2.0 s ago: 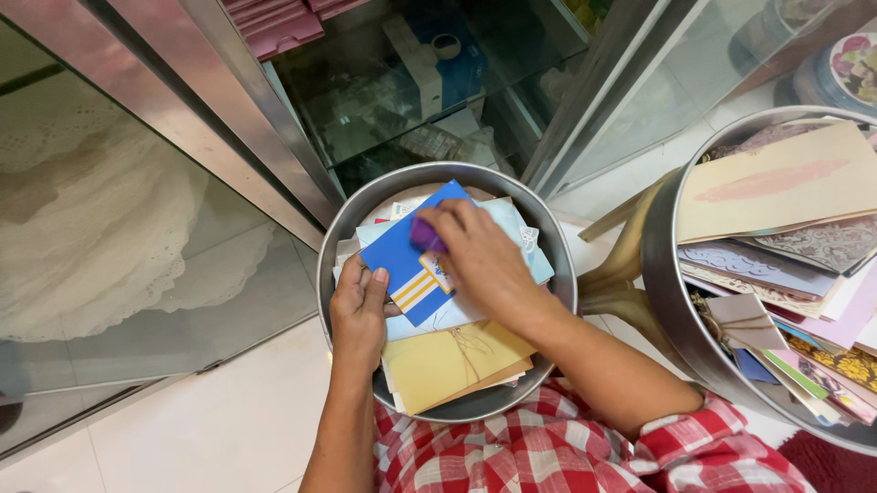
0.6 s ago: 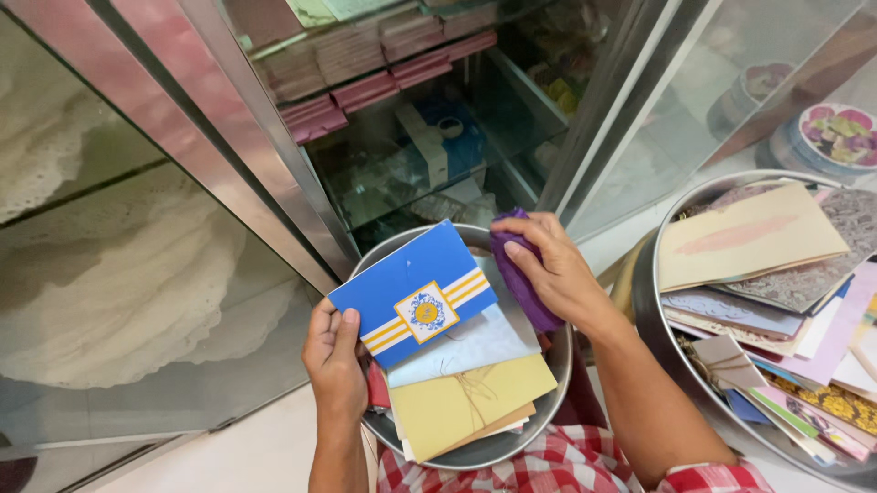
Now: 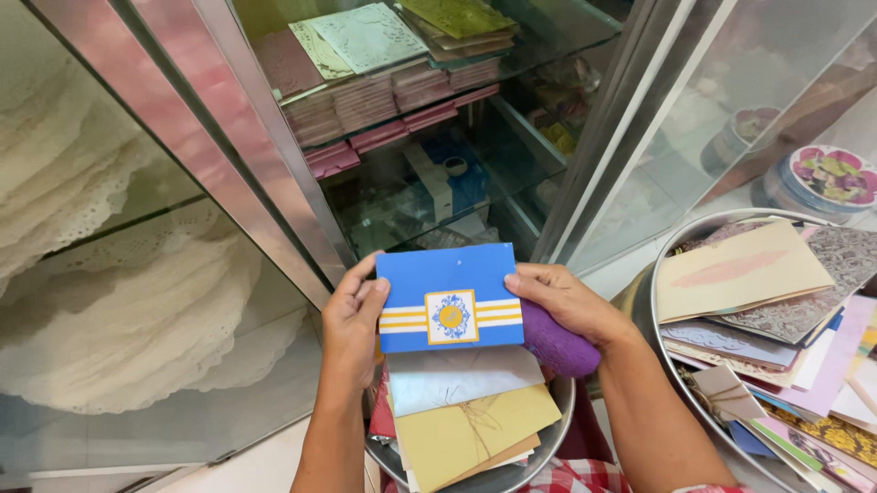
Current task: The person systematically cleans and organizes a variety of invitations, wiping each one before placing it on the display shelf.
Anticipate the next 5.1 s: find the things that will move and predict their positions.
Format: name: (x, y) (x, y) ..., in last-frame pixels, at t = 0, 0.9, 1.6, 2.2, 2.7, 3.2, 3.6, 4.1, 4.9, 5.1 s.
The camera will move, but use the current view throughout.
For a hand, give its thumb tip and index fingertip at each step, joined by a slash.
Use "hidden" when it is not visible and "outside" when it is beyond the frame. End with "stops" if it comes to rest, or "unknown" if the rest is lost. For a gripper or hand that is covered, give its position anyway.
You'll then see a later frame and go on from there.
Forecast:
blue card with yellow stripes: (449, 297) (394, 129) (311, 81) (289, 74) (291, 86) (291, 86) hidden hidden hidden hidden
rolled purple cloth: (556, 342) (451, 206) (329, 141) (319, 135) (358, 147) (466, 221) (514, 306) (499, 331) (446, 334) (423, 364)
pale blue envelope: (463, 373) (463, 373) (463, 373) (463, 373) (463, 373) (463, 373) (463, 373) (441, 354) (438, 359) (451, 348)
left hand: (383, 283)/(381, 255) (377, 171)/(360, 161) (377, 179)/(335, 161) (386, 179)/(348, 154) (396, 182)/(360, 155) (414, 249)/(400, 209) (394, 326)/(391, 295) (384, 321)/(376, 295) (396, 348)/(394, 331) (388, 350)/(387, 333)
right hand: (501, 281)/(493, 302) (431, 157)/(426, 167) (321, 77)/(329, 102) (300, 77)/(303, 111) (324, 106)/(319, 102) (446, 205)/(455, 164) (490, 301)/(502, 245) (485, 322)/(492, 277) (448, 354)/(433, 316) (432, 388)/(402, 356)

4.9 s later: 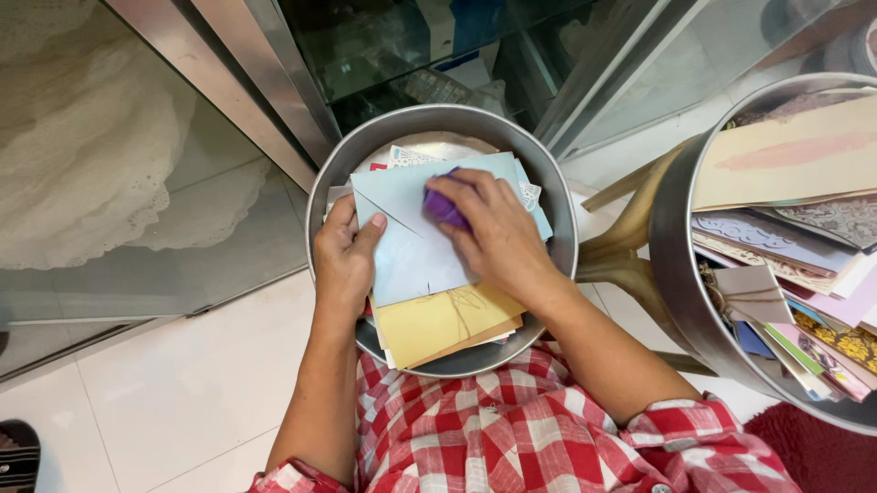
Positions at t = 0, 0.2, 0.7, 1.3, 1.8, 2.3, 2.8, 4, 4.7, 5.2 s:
rolled purple cloth: (444, 204) (415, 238) (482, 156) (399, 150) (362, 165) (465, 94) (404, 222) (427, 100) (465, 150) (423, 229)
pale blue envelope: (428, 230) (442, 218) (421, 224) (419, 168) (432, 166) (419, 179) (429, 165) (419, 179) (414, 168) (414, 152)
left hand: (381, 215)/(379, 195) (372, 217)/(371, 197) (359, 219)/(353, 196) (365, 215)/(331, 177) (375, 213)/(333, 160) (375, 222)/(341, 174) (369, 223)/(338, 179) (374, 222)/(342, 176) (368, 222)/(335, 181) (360, 218)/(322, 180)
right hand: (444, 227)/(431, 180) (423, 265)/(390, 226) (474, 172)/(470, 115) (406, 179)/(379, 126) (375, 194)/(340, 142) (463, 122)/(455, 65) (420, 242)/(381, 211) (432, 129)/(417, 68) (467, 179)/(453, 125) (443, 250)/(393, 222)

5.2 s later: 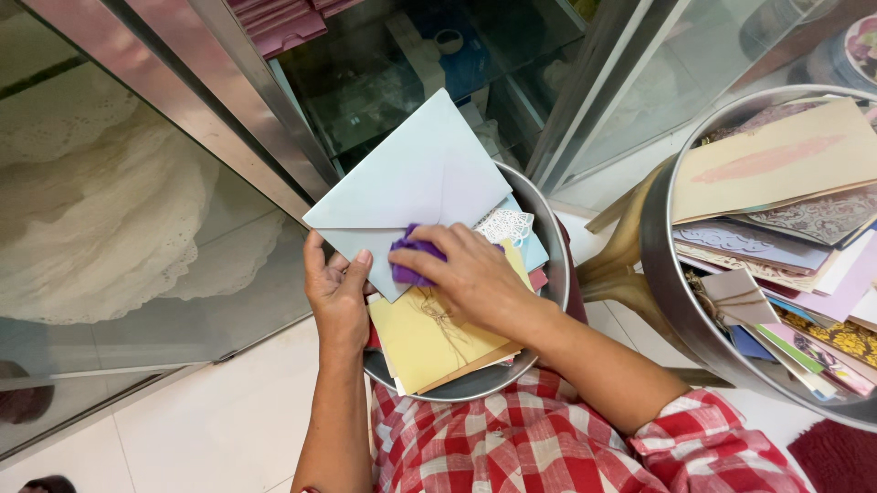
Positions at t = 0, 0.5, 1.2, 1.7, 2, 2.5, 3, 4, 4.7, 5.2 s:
rolled purple cloth: (415, 259) (473, 211) (451, 169) (420, 143) (346, 237) (451, 119) (348, 242) (390, 224) (360, 209) (429, 142)
pale blue envelope: (408, 192) (401, 192) (410, 201) (414, 207) (422, 197) (417, 212) (425, 193) (413, 187) (422, 187) (405, 204)
right hand: (436, 276)/(387, 255) (481, 236)/(454, 201) (446, 194)/(439, 141) (424, 168)/(406, 117) (367, 253)/(320, 227) (447, 138)/(438, 81) (367, 258)/(322, 234) (408, 243)/(366, 213) (377, 230)/(334, 197) (433, 167)/(413, 113)

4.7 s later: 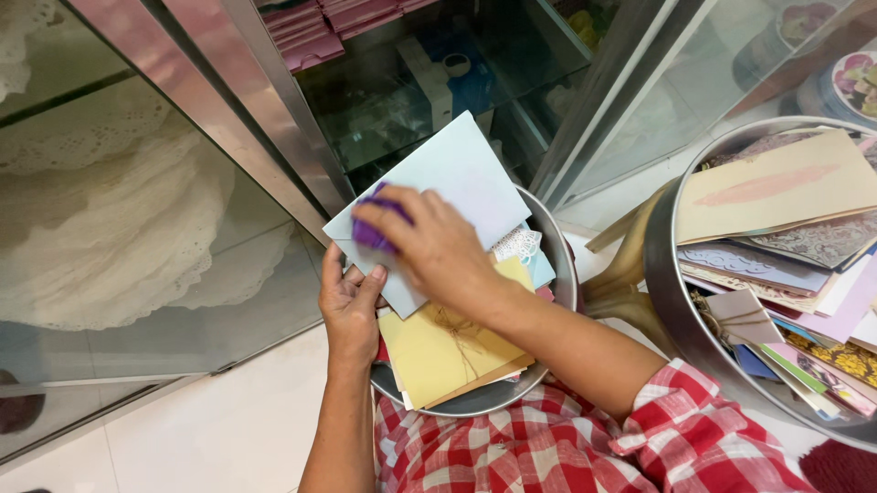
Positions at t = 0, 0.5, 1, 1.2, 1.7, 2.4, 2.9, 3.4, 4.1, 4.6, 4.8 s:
rolled purple cloth: (378, 222) (447, 160) (398, 256) (432, 198) (376, 202) (426, 192) (519, 156) (586, 269) (549, 113) (506, 9) outside
pale blue envelope: (433, 203) (416, 218) (422, 202) (418, 215) (440, 207) (414, 216) (405, 202) (447, 237) outside outside outside
left hand: (376, 274)/(344, 240) (377, 272)/(344, 237) (373, 270)/(339, 236) (375, 273)/(344, 240) (379, 275)/(349, 242) (375, 271)/(342, 239) (363, 268)/(322, 236) (366, 268)/(336, 230) (371, 262)/(355, 228) (372, 263)/(358, 230) (379, 272)/(363, 239)
right hand: (392, 242)/(354, 210) (448, 183)/(433, 132) (414, 277)/(373, 246) (437, 225)/(416, 177) (392, 225)/(352, 187) (423, 217)/(407, 170) (508, 149)/(483, 120) (521, 210)/(498, 213) (571, 32)/(577, 54) outside outside

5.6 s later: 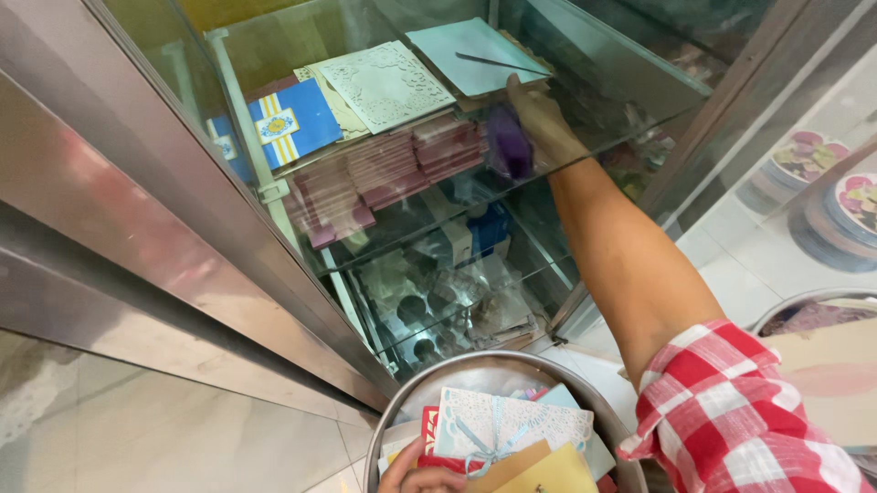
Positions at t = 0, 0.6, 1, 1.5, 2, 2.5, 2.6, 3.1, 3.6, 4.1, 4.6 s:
rolled purple cloth: (510, 141) (552, 300) (592, 447) (581, 478) (585, 475) (657, 457) (641, 462) (523, 419) (534, 410) outside (508, 485)
yellow invitation tied with twine: (551, 475) (551, 475) (551, 475) (551, 475) outside (472, 468) (475, 449) (469, 440) (470, 438) (482, 431) (439, 405)
left hand: (443, 481)/(420, 437) outside/(416, 456) outside/(406, 482) outside outside outside outside (432, 487)/(425, 466) (431, 492)/(424, 472) (425, 491)/(423, 470) outside/(370, 463)
right hand: (511, 75)/(513, 97) (537, 290)/(551, 225) (565, 443)/(590, 353) (555, 466)/(569, 400) (566, 460)/(573, 405) (630, 447)/(671, 392) (610, 453)/(641, 410) (518, 440)/(514, 400) (532, 431)/(525, 391) outside/(438, 483) outside/(494, 469)

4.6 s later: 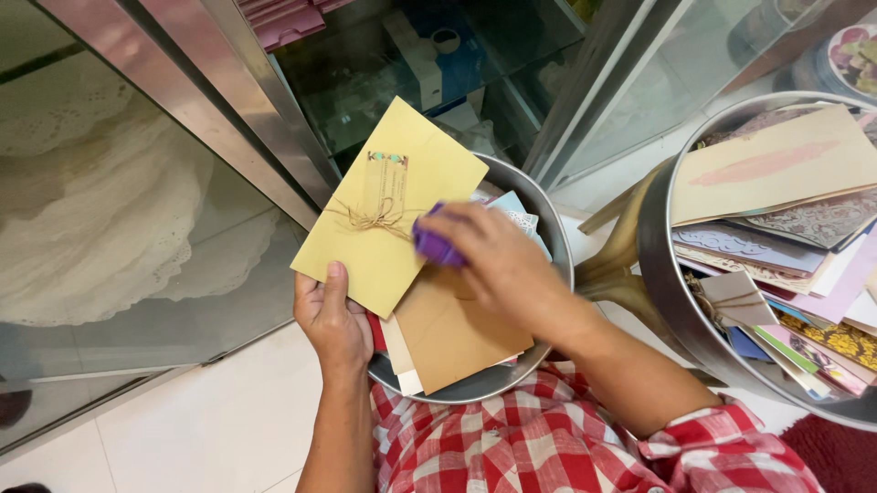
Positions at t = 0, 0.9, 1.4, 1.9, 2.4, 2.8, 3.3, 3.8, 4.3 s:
rolled purple cloth: (438, 238) (463, 153) (461, 220) (447, 158) (462, 162) (481, 175) (507, 206) (570, 220) (573, 209)
yellow invitation tied with twine: (389, 207) (411, 233) (409, 236) (414, 236) (415, 235) (408, 229) (405, 222) (431, 228) (455, 127)
left hand: (331, 267)/(320, 246) (357, 270)/(350, 251) (357, 267)/(351, 249) (360, 267)/(352, 248) (360, 266)/(353, 247) (356, 263)/(347, 245) (350, 263)/(339, 243) (354, 263)/(348, 235) (342, 212)/(335, 166)
right hand: (460, 269)/(424, 220) (470, 181)/(450, 129) (444, 222)/(419, 171) (449, 186)/(435, 136) (462, 184)/(445, 139) (479, 200)/(468, 153) (501, 207)/(492, 151) (558, 161)/(523, 160) (551, 125)/(536, 130)

